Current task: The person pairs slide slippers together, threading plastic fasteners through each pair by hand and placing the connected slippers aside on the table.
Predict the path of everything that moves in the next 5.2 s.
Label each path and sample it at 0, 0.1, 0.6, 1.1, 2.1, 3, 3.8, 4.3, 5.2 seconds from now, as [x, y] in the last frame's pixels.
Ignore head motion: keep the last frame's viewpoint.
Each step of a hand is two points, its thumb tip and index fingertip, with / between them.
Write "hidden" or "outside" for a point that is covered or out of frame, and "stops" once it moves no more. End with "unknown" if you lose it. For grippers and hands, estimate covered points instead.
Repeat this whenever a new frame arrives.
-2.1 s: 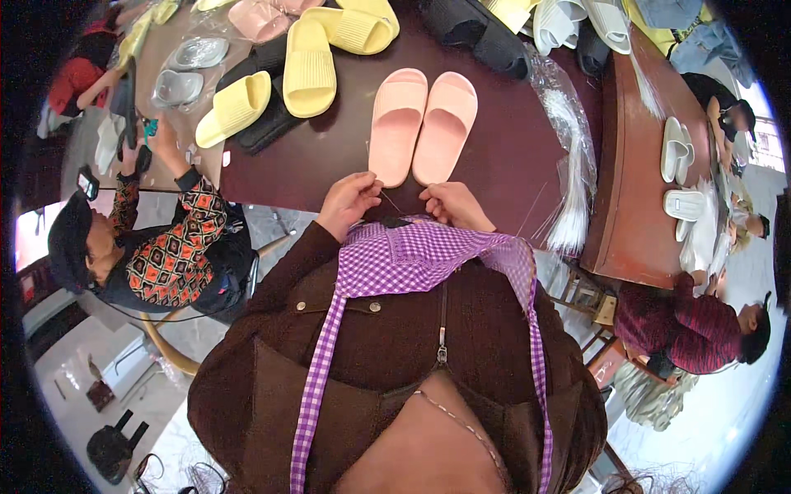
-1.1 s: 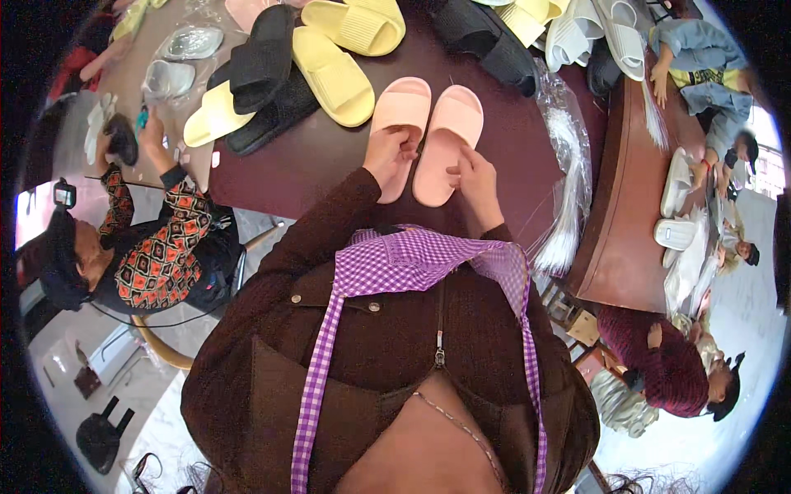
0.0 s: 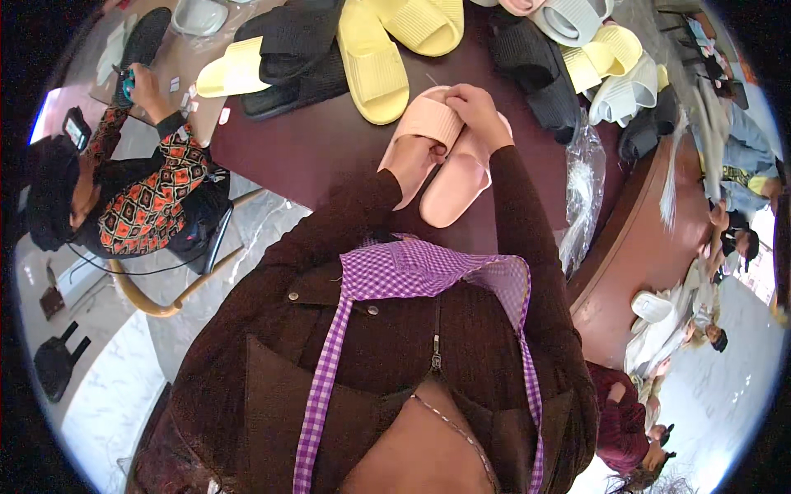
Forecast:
pink slide slipper: [420, 136] [418, 136] [419, 136] [430, 140] [427, 189] [429, 198] [424, 204] [425, 196] [428, 188]
pink slide slipper: [465, 170] [463, 170] [463, 168] [461, 183] [464, 205] [460, 210] [466, 206] [464, 205] [461, 199]
thin plastic fastener: [435, 83] [431, 82] [436, 77] [485, 93] [502, 157] [466, 178] [472, 178] [476, 178] hidden
left hand: [437, 140]/[443, 141] [438, 141]/[445, 142] [436, 136]/[442, 134] [436, 167]/[446, 159] [462, 156]/[468, 151] [469, 168]/[468, 165] [476, 179]/[481, 177] [473, 177]/[476, 174] [468, 156]/[477, 146]
right hand: [451, 97]/[450, 93] [446, 96]/[446, 93] [444, 98]/[444, 95] [473, 110]/[474, 105] [504, 169]/[503, 160] [476, 188]/[479, 186] [488, 184]/[488, 181] [489, 175]/[490, 181] [493, 176]/[499, 164]

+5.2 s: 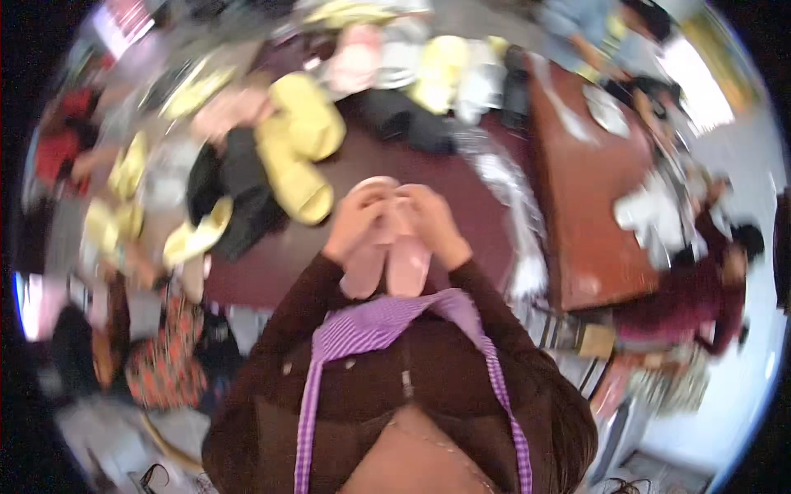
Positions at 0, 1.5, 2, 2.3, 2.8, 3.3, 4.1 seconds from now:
pink slide slipper: [368, 247] hidden [602, 193] stops
pink slide slipper: [408, 247] hidden [627, 198] stops
black slide slipper: [189, 212] [189, 212] [189, 212] [189, 212] [242, 188] [283, 215] [351, 222]
yellow slide slipper: [198, 232] hidden hidden [207, 249] [215, 245] stops
left hand: [379, 205]/[383, 196] [223, 188]/[208, 72] [136, 294]/[128, 239] [201, 250]/[182, 245] [268, 211]/[253, 204] [314, 244]/[311, 236] [374, 284]/[374, 281]
right hand: [403, 206]/[402, 195] [552, 207]/[551, 200] [368, 259]/[365, 255] [373, 269]/[368, 263] [370, 263]/[366, 258] [372, 256]/[368, 254] [374, 235]/[369, 210]

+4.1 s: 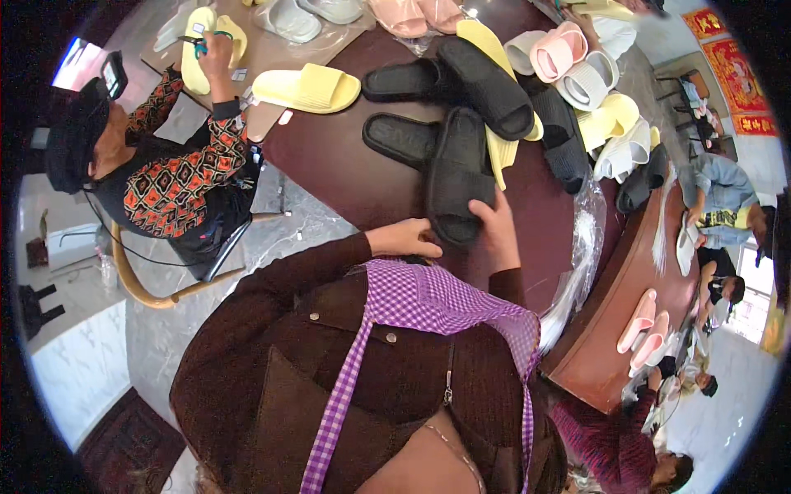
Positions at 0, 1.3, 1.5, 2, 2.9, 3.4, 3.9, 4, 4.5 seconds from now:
black slide slipper: [460, 175] [458, 229] [456, 230] [479, 269] [519, 264] stops
black slide slipper: [486, 86] [481, 97] [490, 116] [497, 232] stops
thin plastic fastener: hidden hidden hidden hidden [516, 299] [513, 296] [534, 321] [536, 326] [534, 293]
left hand: [434, 244]/[433, 239] [459, 108]/[450, 79] [469, 126]/[466, 104] [496, 242]/[485, 240] [470, 245]/[470, 238] [472, 266]/[473, 263] [495, 266]/[498, 260] [521, 277]/[527, 268] [531, 281]/[531, 279]
right hand: [475, 206]/[482, 179] [501, 253]/[508, 243] [493, 247]/[499, 244] [513, 267]/[516, 263] [544, 292]/[551, 287] [543, 275]/[544, 280] [544, 291]/[537, 298] [544, 298]/[538, 303] [532, 296]/[533, 296]

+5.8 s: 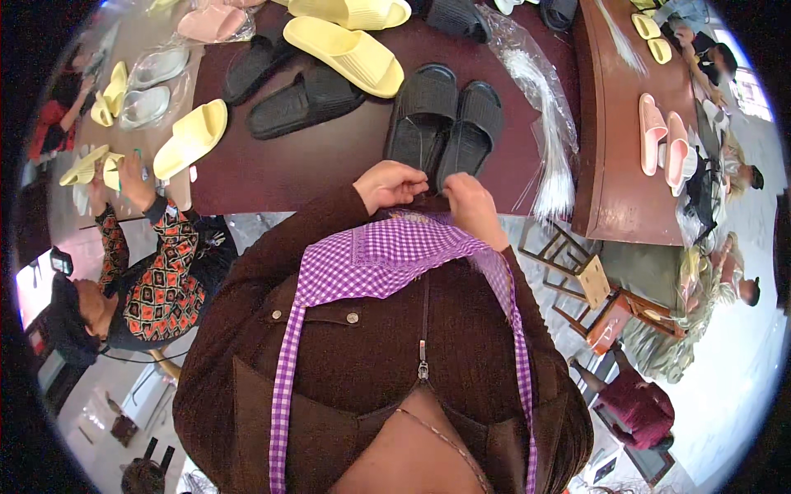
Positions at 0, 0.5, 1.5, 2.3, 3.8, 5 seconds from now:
black slide slipper: [471, 136] [471, 133] [480, 116] [480, 116] [472, 134] [457, 117]
black slide slipper: [421, 123] [421, 116] [424, 113] [422, 113] [426, 107] [416, 90]
thin plastic fastener: [435, 190] [448, 143] [507, 105] [498, 83] [445, 74] [453, 60]
left hand: [424, 172]/[425, 179] [439, 129]/[440, 135] [439, 126]/[441, 131] [441, 137]/[444, 141] [436, 109]/[440, 107] [447, 68]/[449, 72]
right hand: [448, 190]/[450, 185] [460, 149]/[463, 146] [511, 92]/[517, 100] [495, 92]/[502, 97] [446, 75]/[452, 76] [460, 73]/[460, 74]

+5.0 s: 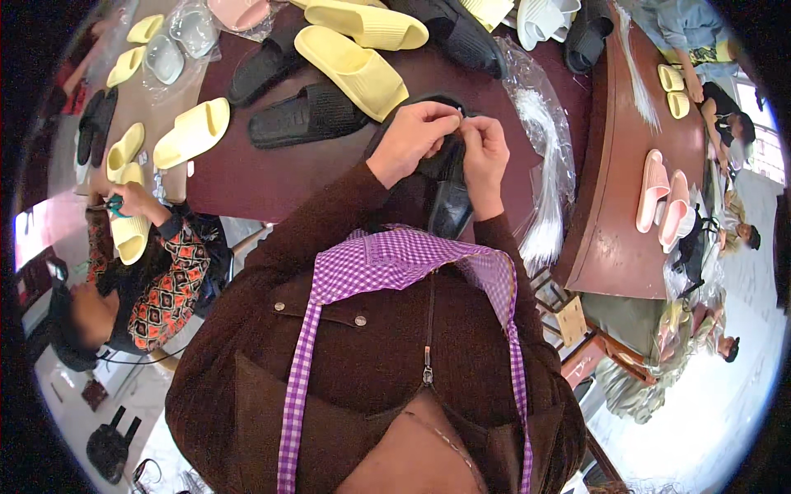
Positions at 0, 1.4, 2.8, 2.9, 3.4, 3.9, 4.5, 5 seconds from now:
black slide slipper: [454, 185] [460, 201] [472, 161] [473, 157] [684, 150] [670, 156] stops
black slide slipper: [418, 142] [413, 168] [420, 158] [421, 154] [658, 158] [658, 122] stops
yellow slide slipper: [351, 72] [351, 72] [351, 72] [351, 72] [350, 80] [383, 106] [442, 124] [453, 131]
thin plastic fastener: [461, 116] [461, 139] hidden hidden hidden hidden hidden hidden
left hand: [454, 120]/[456, 124] [455, 135]/[457, 134] [370, 174]/[368, 162] [387, 184]/[386, 175] [346, 90]/[346, 76] [399, 121]/[398, 111] [298, 8]/[300, 7] outside
right hand: [467, 125]/[467, 126] [463, 145]/[464, 147] [435, 171]/[452, 173] [438, 162]/[455, 165] [673, 174]/[680, 177] [479, 137]/[476, 131] [499, 145]/[494, 137] [513, 155]/[505, 149]

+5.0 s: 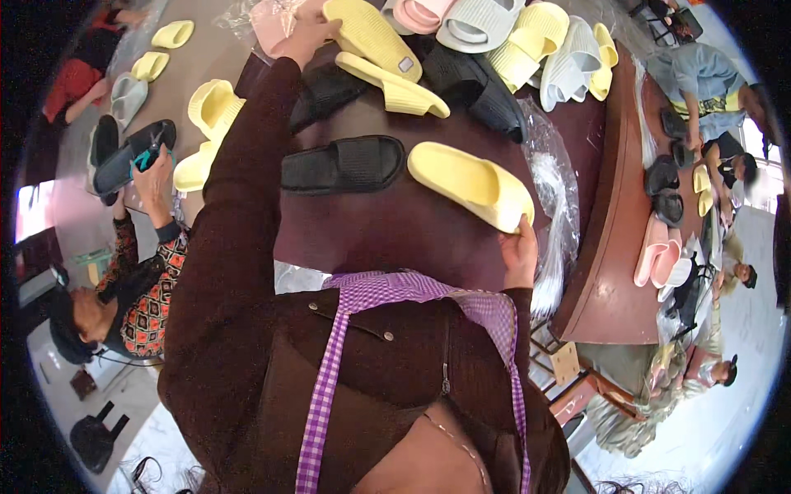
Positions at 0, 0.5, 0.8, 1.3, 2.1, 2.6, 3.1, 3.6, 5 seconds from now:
yellow slide slipper: [471, 186] [474, 197] [526, 190] [542, 228] [415, 198] [409, 202] [409, 202] [409, 202] [392, 194]
yellow slide slipper: [371, 37] [419, 138] [447, 223] [454, 214] stops
yellow slide slipper: [393, 86] [393, 86] [393, 86] [393, 86] [393, 86] [382, 89] [451, 99] [401, 111] [401, 111]
yellow slide slipper: [195, 169] [195, 169] [195, 169] [195, 169] [195, 169] [195, 169] [218, 169] [229, 224] [491, 219]
left hand: [343, 14]/[340, 9] [479, 108]/[461, 73] [480, 196]/[479, 176] [395, 215]/[392, 203] [401, 229]/[402, 218] [337, 205]/[324, 188] [214, 169]/[208, 166] [219, 218]/[222, 223] [370, 215]/[359, 198]
right hand: [524, 215]/[518, 208] [539, 193]/[529, 187] [578, 185]/[574, 181] [602, 211]/[598, 202] [472, 149]/[478, 135] [410, 119]/[414, 99] [498, 112]/[497, 107] [483, 177]/[495, 154] [506, 225]/[524, 216]

